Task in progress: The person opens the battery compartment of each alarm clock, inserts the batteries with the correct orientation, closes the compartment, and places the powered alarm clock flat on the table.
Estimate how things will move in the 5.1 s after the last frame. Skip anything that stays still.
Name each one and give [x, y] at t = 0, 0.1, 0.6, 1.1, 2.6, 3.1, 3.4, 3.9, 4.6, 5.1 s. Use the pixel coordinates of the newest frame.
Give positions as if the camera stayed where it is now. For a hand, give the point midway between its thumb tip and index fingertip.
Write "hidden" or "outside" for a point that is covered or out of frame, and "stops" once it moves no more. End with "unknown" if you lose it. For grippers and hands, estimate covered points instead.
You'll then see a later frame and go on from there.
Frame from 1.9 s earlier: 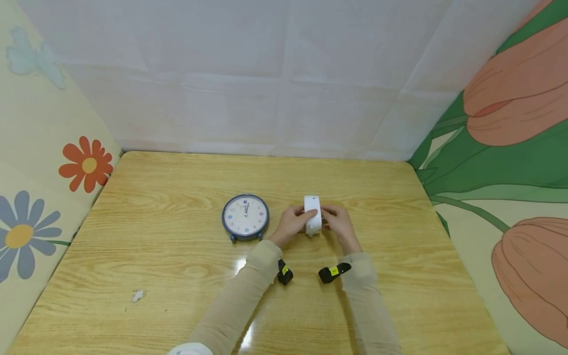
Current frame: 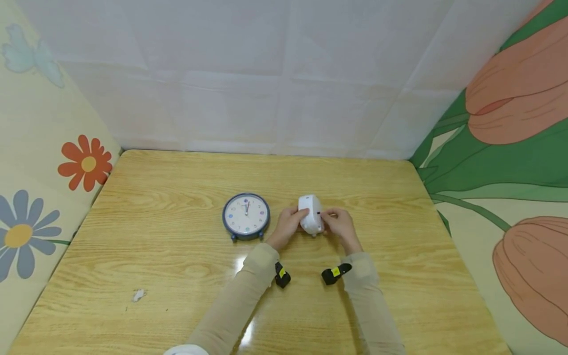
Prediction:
left hand: [312, 210] [311, 211] [301, 205] [299, 207] stops
right hand: [325, 216] [325, 215] [324, 215] [324, 214] [320, 215] [316, 217] [313, 219] stops

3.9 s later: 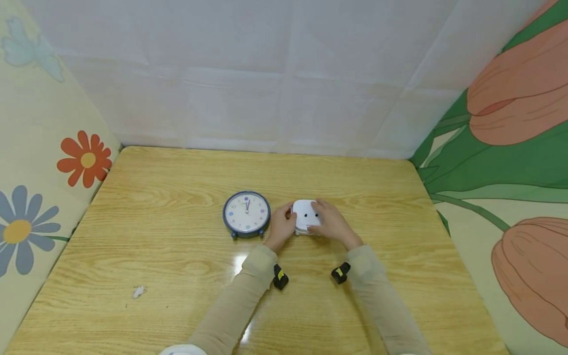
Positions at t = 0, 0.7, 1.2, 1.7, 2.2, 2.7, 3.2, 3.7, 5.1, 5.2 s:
right hand: [312, 216] [310, 220] [310, 220] [311, 227] [314, 225] [314, 224] [314, 224] [314, 223] [319, 218] [318, 219]

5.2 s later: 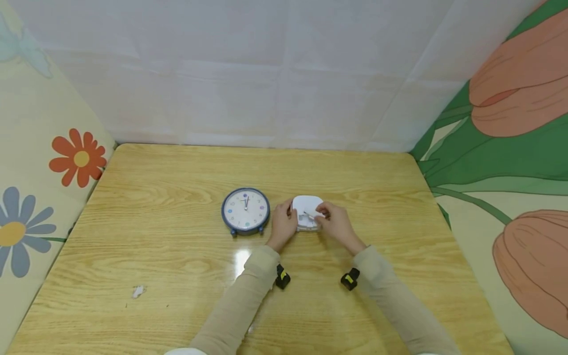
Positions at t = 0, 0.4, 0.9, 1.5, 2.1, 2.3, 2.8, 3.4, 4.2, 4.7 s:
white battery cover: [312, 213] [317, 212] [328, 210] [339, 209] [347, 208] stops
right hand: [318, 215] [322, 214] [335, 211] [350, 207] [358, 207] [358, 207] [359, 209] [359, 208] [363, 211] [361, 224]

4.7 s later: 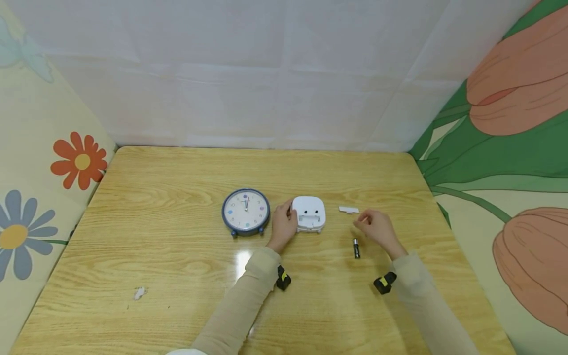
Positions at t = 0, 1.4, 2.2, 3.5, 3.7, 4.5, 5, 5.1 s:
black AA battery: [357, 248] [357, 249] [353, 246] [339, 221] [336, 219] [324, 217] stops
right hand: [361, 224] [356, 249] [353, 245] [343, 219] [340, 217] [328, 216] [324, 219] [324, 219]

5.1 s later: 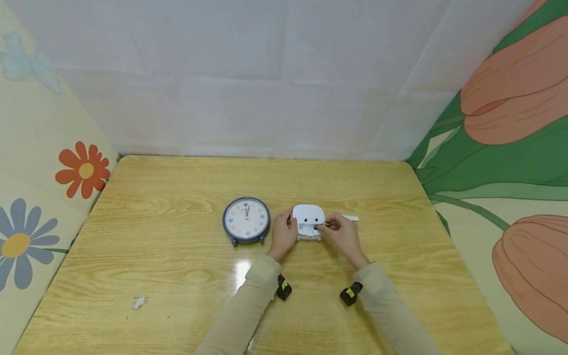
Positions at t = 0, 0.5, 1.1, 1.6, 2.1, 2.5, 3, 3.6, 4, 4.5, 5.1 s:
black AA battery: [322, 225] [320, 226] [316, 227] [315, 227] [312, 227] stops

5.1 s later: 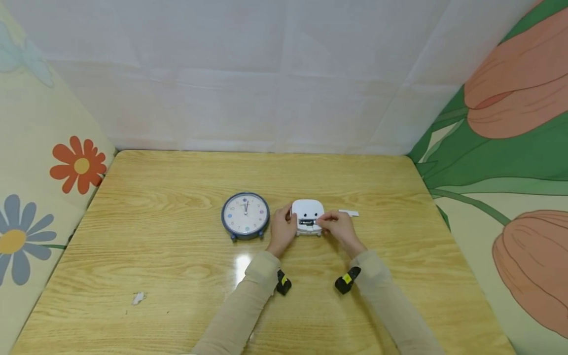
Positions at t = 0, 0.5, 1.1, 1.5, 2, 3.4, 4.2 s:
right hand: [320, 222] [321, 222] [322, 223] [321, 222] [322, 222] [354, 214] [357, 214]

